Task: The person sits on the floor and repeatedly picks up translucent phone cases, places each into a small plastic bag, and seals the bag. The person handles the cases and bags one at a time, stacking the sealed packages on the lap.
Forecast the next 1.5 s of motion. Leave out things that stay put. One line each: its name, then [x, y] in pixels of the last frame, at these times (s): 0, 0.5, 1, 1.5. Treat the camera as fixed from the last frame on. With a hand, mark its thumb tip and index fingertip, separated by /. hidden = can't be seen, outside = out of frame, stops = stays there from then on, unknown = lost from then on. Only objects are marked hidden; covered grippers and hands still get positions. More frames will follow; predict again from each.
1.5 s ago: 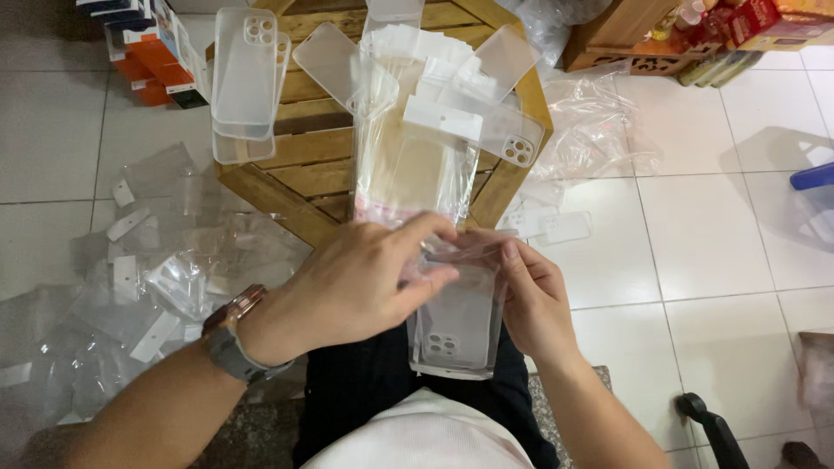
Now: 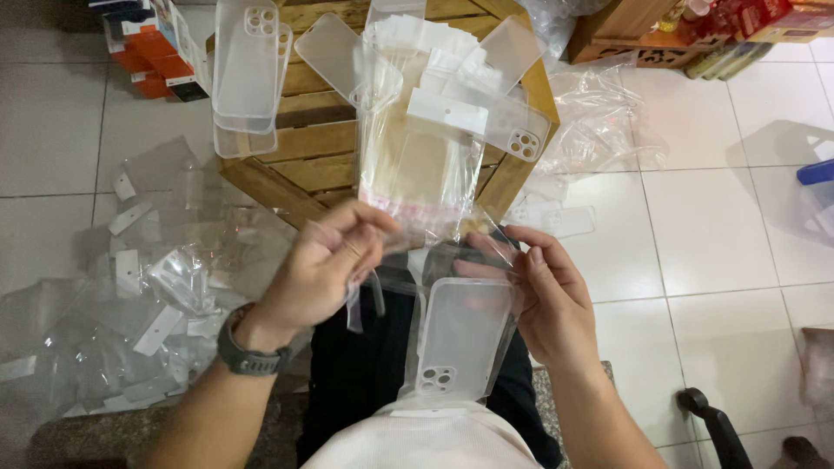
translucent phone case in clear plastic bag: [461, 328] [446, 375] [437, 405] [281, 355]
thin adhesive backing strips: [361, 294] [378, 375] [352, 395] hidden
left hand: [366, 226]/[386, 228] [406, 310]/[439, 291] [373, 362]/[386, 371] [215, 284]/[221, 272]
right hand: [536, 251]/[506, 232] [488, 298]/[462, 286] [477, 361]/[467, 350] [451, 277]/[424, 253]

